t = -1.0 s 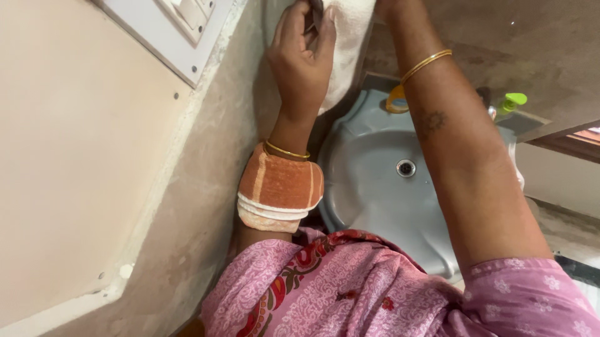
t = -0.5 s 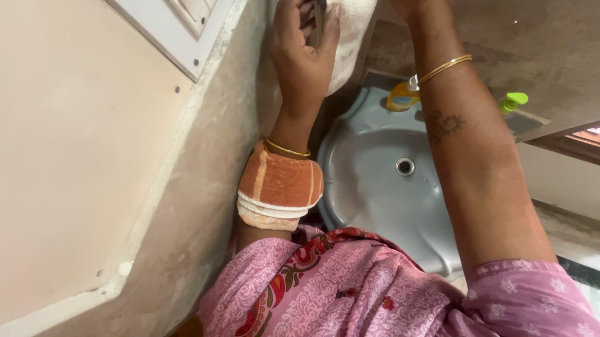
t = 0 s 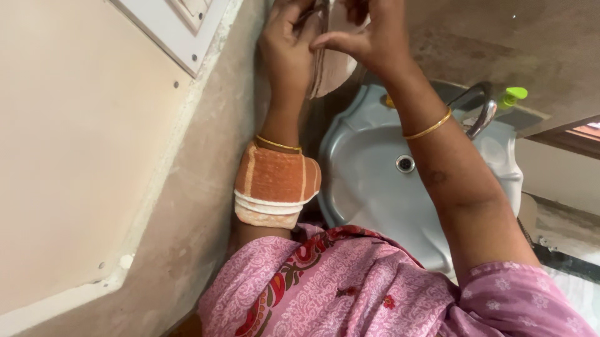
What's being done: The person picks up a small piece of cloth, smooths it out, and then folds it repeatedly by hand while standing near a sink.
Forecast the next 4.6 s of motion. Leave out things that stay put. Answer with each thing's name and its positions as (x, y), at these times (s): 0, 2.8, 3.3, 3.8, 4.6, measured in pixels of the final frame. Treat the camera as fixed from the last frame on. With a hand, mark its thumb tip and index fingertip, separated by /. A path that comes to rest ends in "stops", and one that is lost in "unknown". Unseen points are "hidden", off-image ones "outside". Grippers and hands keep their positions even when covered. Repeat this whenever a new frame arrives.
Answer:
cream hand towel: (336, 58) (362, 17) (350, 27) (345, 47) (336, 46)
orange and white striped towel: (276, 185) (282, 180) (277, 193) (286, 202) (285, 208)
left hand: (316, 15)/outside outside (352, 53)/(334, 27) (350, 80)/(333, 89) (342, 90)/(330, 83)

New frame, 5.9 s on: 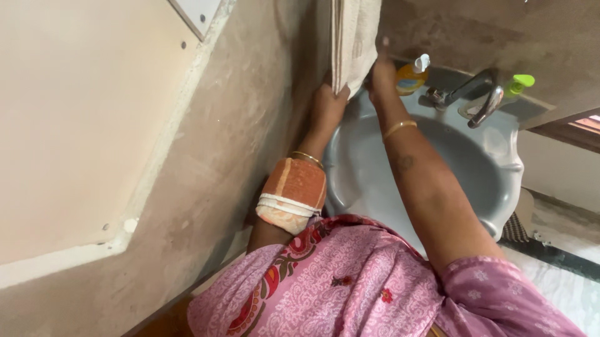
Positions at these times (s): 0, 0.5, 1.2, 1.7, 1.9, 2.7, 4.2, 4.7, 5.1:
cream hand towel: (354, 39) (358, 54) (343, 54) (379, 36) stops
orange and white striped towel: (292, 195) (289, 201) (289, 205) (277, 234) (262, 245) (300, 236) (285, 232) (295, 226) (295, 224)
orange soap bottle with white pump: (411, 78) (411, 78) (411, 78) (411, 78) (411, 78) (401, 75) (403, 129) (412, 113) (418, 119)
left hand: (349, 85)/(341, 90) (347, 88)/(338, 75) (331, 78)/(326, 72) (329, 70)/(317, 64) (330, 32)/(338, 28) (384, 114)/(381, 110) (407, 143)/(393, 115) (408, 116)/(397, 71) (403, 105)/(406, 91)
right hand: (383, 44)/(364, 56) (390, 60)/(365, 58) (342, 130)/(326, 147) (281, 236)/(274, 223) (279, 244)/(267, 234) (404, 76)/(408, 57) (411, 128)/(412, 91) (388, 137)/(408, 103) (394, 134)/(416, 106)

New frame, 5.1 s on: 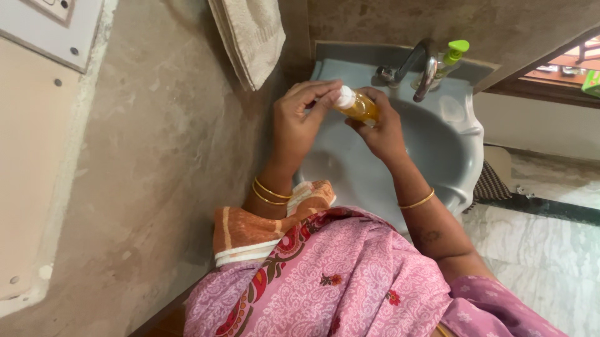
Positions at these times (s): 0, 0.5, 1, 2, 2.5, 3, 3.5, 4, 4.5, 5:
orange and white striped towel: (251, 233) (251, 233) (251, 234) (253, 234) (256, 232) (255, 233) (256, 228) (247, 226) (240, 222) (243, 221)
orange soap bottle with white pump: (357, 106) (355, 109) (354, 114) (345, 141) (346, 127) (350, 140) (343, 113) (363, 67) (351, 61) (354, 61)
left hand: (336, 95)/(337, 81) (332, 91)/(337, 85) (331, 88)/(340, 81) (343, 109)/(360, 97) (353, 102)/(341, 87) (353, 110)/(359, 95) (360, 105)/(334, 88) (321, 86)/(312, 73) (313, 91)/(304, 77) (341, 109)/(335, 90)
right hand: (347, 123)/(361, 92) (346, 128)/(359, 97) (346, 134)/(355, 102) (350, 146)/(337, 119) (338, 139)/(338, 111) (366, 140)/(336, 121) (330, 135)/(347, 108) (358, 85)/(373, 63) (356, 80)/(368, 58) (408, 126)/(423, 116)

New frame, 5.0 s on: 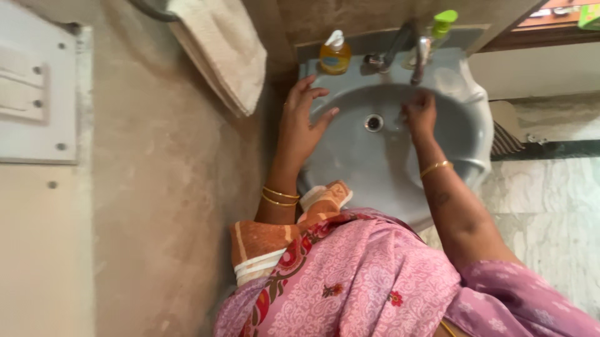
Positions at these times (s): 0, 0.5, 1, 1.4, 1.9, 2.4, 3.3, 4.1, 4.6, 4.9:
orange and white striped towel: (264, 247) (327, 260) (348, 250) (348, 258) (344, 259) (344, 252) (339, 272) (333, 270) (301, 292) (284, 257)
clear soap bottle with green pump: (432, 39) (432, 42) (514, 95) (508, 129) (487, 132) (496, 128) (439, 41) stops
left hand: (335, 111)/(324, 93) (395, 120)/(384, 102) (443, 112)/(426, 86) (445, 119)/(434, 98) (433, 115)/(407, 99) (437, 117)/(423, 96) (374, 115)/(363, 101) (360, 112)/(350, 99) (321, 135)/(308, 122) (315, 107)/(295, 83)
right hand: (404, 105)/(416, 91) (405, 56)/(419, 41) (421, 117)/(426, 97) (411, 145)/(410, 113) (400, 150)/(399, 115) (408, 144)/(406, 111) (402, 47)/(434, 23) (398, 87)/(404, 88) (329, 55)/(335, 34) (329, 71)/(333, 50)

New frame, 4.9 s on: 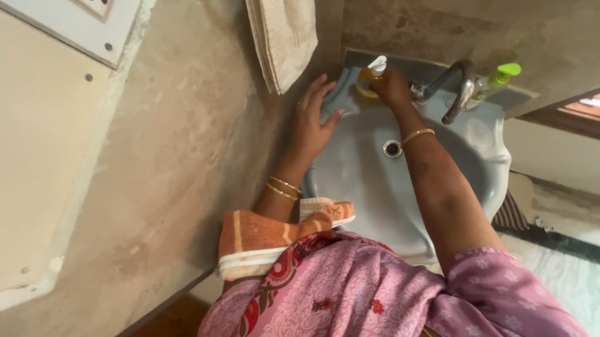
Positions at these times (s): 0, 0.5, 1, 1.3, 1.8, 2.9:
orange and white striped towel: (261, 242) (263, 248) (256, 264) stops
orange soap bottle with white pump: (370, 81) (381, 180) (377, 242) (373, 236) (366, 221) (359, 220)
left hand: (342, 113)/(332, 84) (376, 173)/(376, 130) (383, 193)/(382, 162) (385, 186)/(375, 154) (380, 173)/(364, 143) (378, 168)/(362, 138)
right hand: (368, 86)/(379, 68) (382, 150)/(379, 121) (376, 164)/(361, 121) (369, 162)/(367, 110) (383, 151)/(380, 115) (369, 154)/(368, 125)

